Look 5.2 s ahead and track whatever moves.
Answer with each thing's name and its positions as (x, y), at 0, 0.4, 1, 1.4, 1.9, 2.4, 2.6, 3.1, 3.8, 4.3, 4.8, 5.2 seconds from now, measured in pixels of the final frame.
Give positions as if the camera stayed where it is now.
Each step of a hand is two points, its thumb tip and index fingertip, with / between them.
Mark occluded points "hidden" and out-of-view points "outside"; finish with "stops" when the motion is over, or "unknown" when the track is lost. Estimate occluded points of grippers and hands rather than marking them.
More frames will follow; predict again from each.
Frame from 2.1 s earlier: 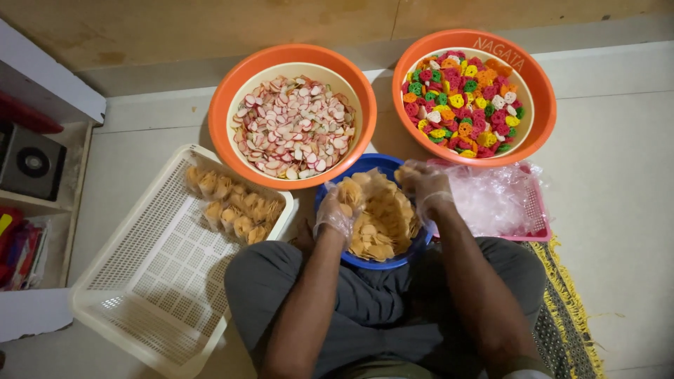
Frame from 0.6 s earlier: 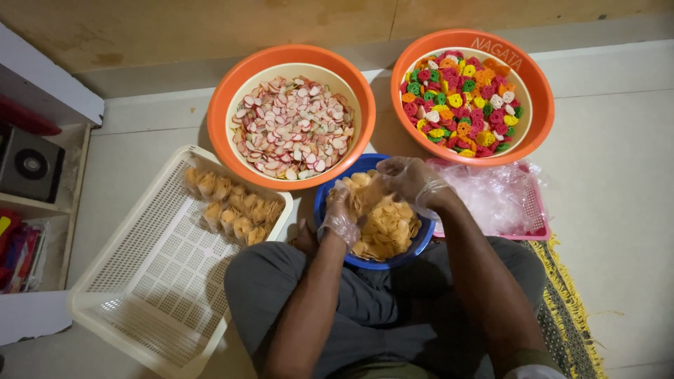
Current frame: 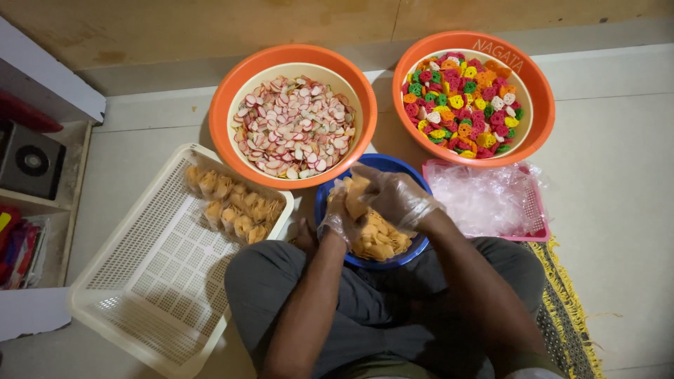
clear plastic bag of tan chips: (357, 196) (354, 194) (355, 193) (350, 192) (300, 177) (307, 184) (314, 188) (334, 192) (366, 202) (372, 205) stops
handful of tan chips: hidden hidden hidden hidden hidden hidden hidden hidden (415, 172) (392, 186) hidden hidden
left hand: (352, 186)/(359, 193) (340, 175)/(360, 183) (349, 168)/(357, 183) (326, 175)/(344, 184) (281, 165)/(296, 165) (284, 172)/(302, 170) (289, 174)/(306, 175) (311, 177)/(327, 181) (353, 187)/(359, 191) stops
right hand: (363, 199)/(354, 168) (360, 203)/(355, 159) (363, 200)/(353, 160) (393, 155)/(389, 153) (351, 188)/(360, 178) (323, 203)/(334, 201) (335, 210)/(336, 209) (360, 220)/(357, 210) (401, 177)/(398, 164) (390, 196)/(382, 183) (391, 195)/(381, 173) (391, 187)/(381, 177)

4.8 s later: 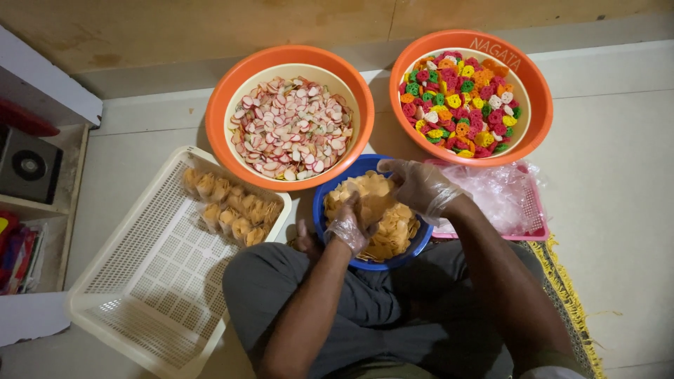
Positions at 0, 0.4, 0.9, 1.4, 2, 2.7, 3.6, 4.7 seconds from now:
clear plastic bag of tan chips: (372, 205) (372, 206) (368, 198) (370, 189) (350, 192) (349, 191) (354, 195) (355, 195)
left hand: (360, 189)/(364, 193) (355, 189)/(360, 195) (354, 185)/(363, 195) (345, 180)/(358, 169) (335, 177)/(346, 184) (332, 180)/(342, 185) (341, 183)/(347, 188) (340, 182)/(352, 189)
right hand: (389, 198)/(379, 175) (389, 190)/(379, 180) (377, 199)/(366, 170) (383, 199)/(395, 197) (362, 223)/(369, 217) (390, 217)/(393, 215) (395, 165)/(391, 152) (364, 205)/(363, 192)

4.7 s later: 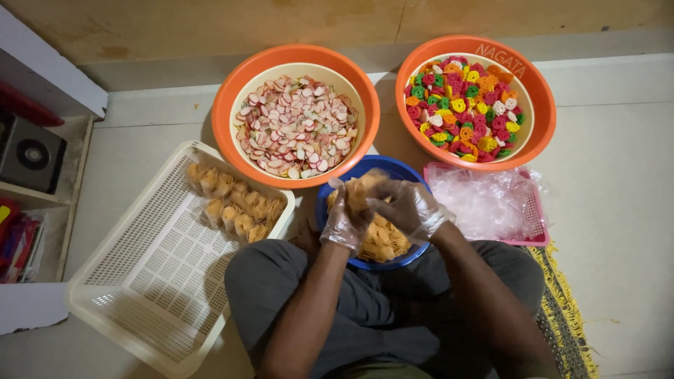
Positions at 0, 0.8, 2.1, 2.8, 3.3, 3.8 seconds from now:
clear plastic bag of tan chips: (360, 194) (386, 195) (375, 189) (371, 191) (360, 190) (311, 197)
left hand: (345, 180)/(357, 188) (388, 215)/(384, 189) (393, 211)/(374, 172) (395, 211)/(380, 171) (383, 202)/(371, 182) (330, 212)/(317, 183)
right hand: (370, 203)/(369, 191) (396, 177)/(394, 160) (355, 216)/(367, 164) (359, 213)/(365, 177) (351, 208)/(355, 184) (323, 189)/(323, 203)

